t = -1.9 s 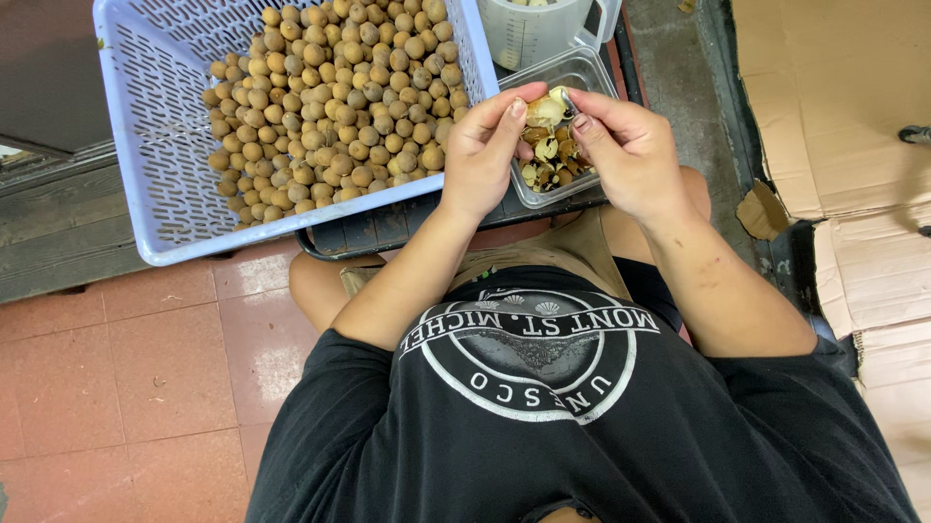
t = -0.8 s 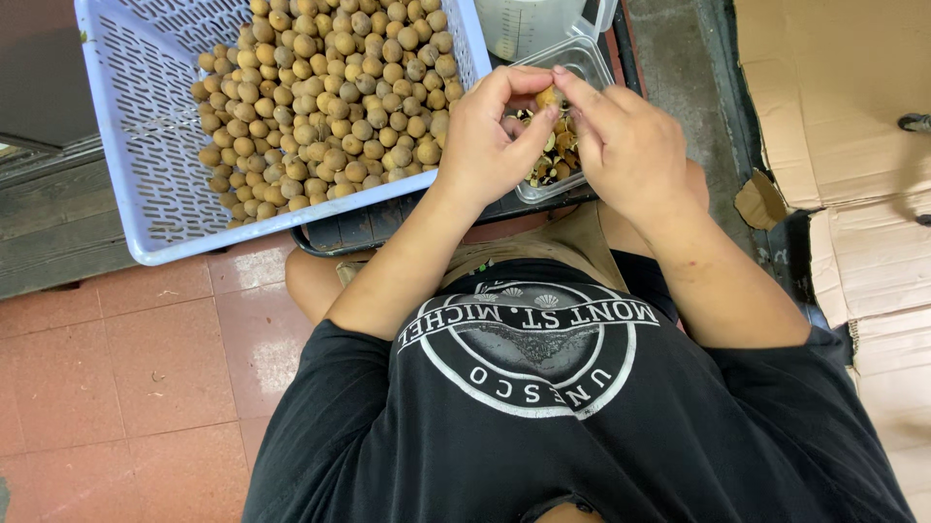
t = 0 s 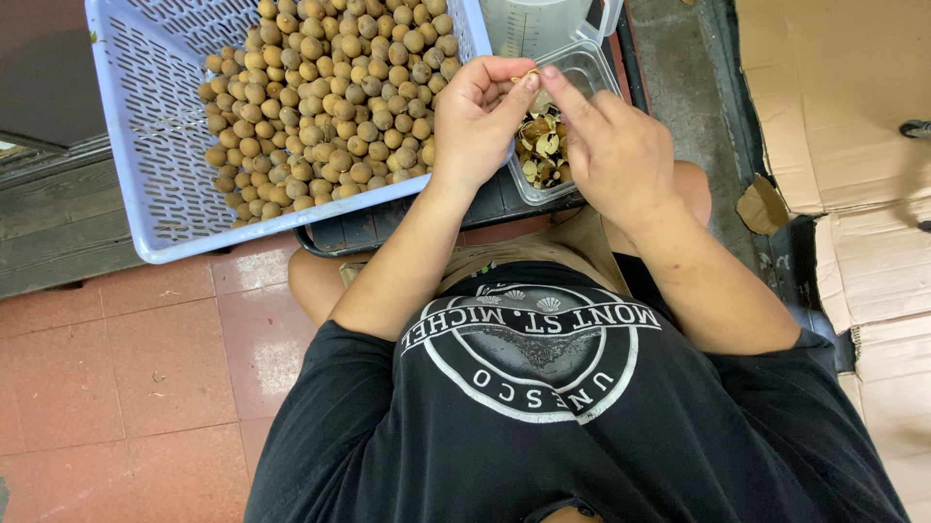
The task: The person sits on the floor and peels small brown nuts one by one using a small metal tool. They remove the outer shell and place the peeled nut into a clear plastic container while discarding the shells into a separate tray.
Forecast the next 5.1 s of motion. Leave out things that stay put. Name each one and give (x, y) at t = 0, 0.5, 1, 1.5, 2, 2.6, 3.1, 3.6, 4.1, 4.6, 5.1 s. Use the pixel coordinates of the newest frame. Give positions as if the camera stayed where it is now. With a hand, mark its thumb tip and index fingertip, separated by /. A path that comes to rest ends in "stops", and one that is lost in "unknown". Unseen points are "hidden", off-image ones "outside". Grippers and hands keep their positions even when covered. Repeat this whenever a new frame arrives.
small metal peeling tool: hidden hidden hidden (581, 108) (568, 144) (566, 135) (575, 134) (582, 133) (579, 130) (579, 119) (571, 129)
round brown longan fruit: (532, 78) (569, 65) hidden hidden hidden hidden hidden hidden hidden hidden hidden
round brown longan fruit: hidden hidden hidden hidden (459, 94) (534, 113) (538, 114) (538, 116) (547, 111) (552, 104) (551, 117)
left hand: (530, 83)/(529, 69) (522, 67)/(521, 60) (449, 128)/(456, 114) (452, 123)/(454, 122) (463, 99)/(467, 81) (526, 118)/(547, 92) (537, 113)/(549, 106) (535, 128)/(545, 94) (546, 128)/(549, 81) (550, 124)/(555, 77) (543, 126)/(555, 98)
right hand: (574, 125)/(545, 72) (588, 88)/(582, 51) (629, 18)/(629, 25) (587, 119)/(567, 104) (574, 148)/(550, 133) (580, 144)/(541, 90) (569, 133)/(548, 101) (595, 144)/(587, 116) (594, 140)/(591, 124) (599, 138)/(593, 125) (577, 144)/(581, 126)

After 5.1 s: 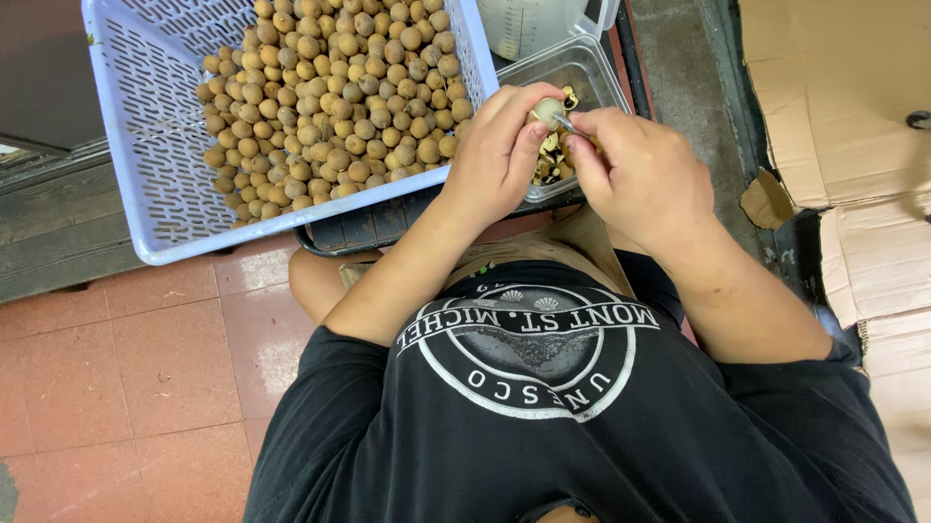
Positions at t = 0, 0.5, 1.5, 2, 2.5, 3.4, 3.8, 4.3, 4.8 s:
small metal peeling tool: (569, 125) (573, 117) (591, 115) (598, 109) (603, 105) (617, 71) hidden hidden hidden
round brown longan fruit: (548, 113) (547, 115) (562, 113) (551, 83) (540, 102) (546, 83) (538, 74) (554, 104) (555, 98)
left hand: (541, 122)/(552, 94) (552, 127)/(545, 93) (560, 74)/(563, 127) (536, 45)/(560, 112) (547, 105)/(543, 86) (524, 78)/(545, 46) (524, 89)/(525, 56) (546, 111)/(543, 81) (542, 92)/(553, 73)
right hand: (574, 140)/(579, 122) (572, 125)/(584, 119) (591, 119)/(593, 121) (578, 92)/(569, 111) (611, 122)/(603, 92) (585, 81)/(586, 81) (580, 120)/(584, 63) (581, 115)/(552, 83) (579, 113)/(555, 79)

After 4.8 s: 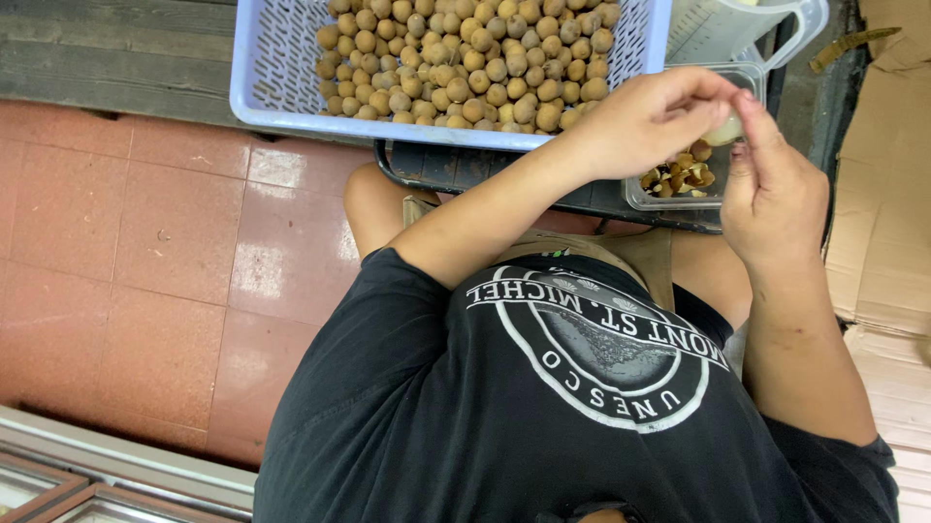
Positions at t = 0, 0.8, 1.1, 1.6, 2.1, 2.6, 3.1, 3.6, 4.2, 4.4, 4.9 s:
small metal peeling tool: hidden hidden hidden (731, 168) (729, 162) (727, 157) (726, 152) (724, 154) (751, 147) (727, 150) (708, 159)
round brown longan fruit: hidden hidden (497, 67) (691, 118) (687, 131) (675, 187) (706, 128) (709, 137) (720, 129) (715, 134) (695, 147)
left hand: (709, 115)/(729, 100) (492, 70)/(494, 54) (503, 87)/(499, 56) (674, 127)/(708, 89) (674, 132)/(692, 113) (677, 168)/(684, 177) (697, 143)/(718, 108) (701, 150)/(723, 119) (722, 124)/(707, 122) (713, 144)/(721, 125) (719, 110)/(672, 150)

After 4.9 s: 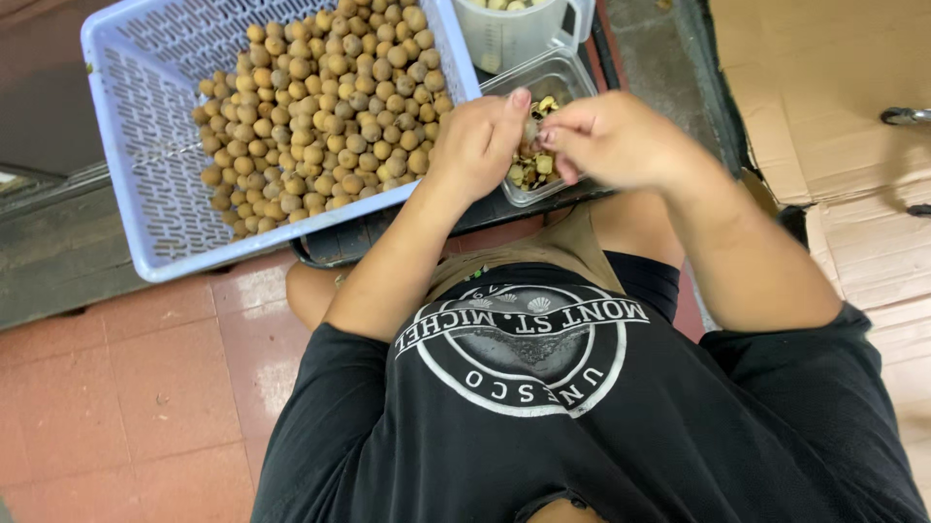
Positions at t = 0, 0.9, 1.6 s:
small metal peeling tool: (543, 137) (548, 112) (563, 121)
round brown longan fruit: (527, 132) (522, 117) (512, 89)
left hand: (522, 97)/(516, 140) (520, 129)/(526, 91) (516, 112)/(507, 73)
right hand: (544, 135)/(538, 150) (542, 118)/(541, 102) (553, 136)/(553, 110)

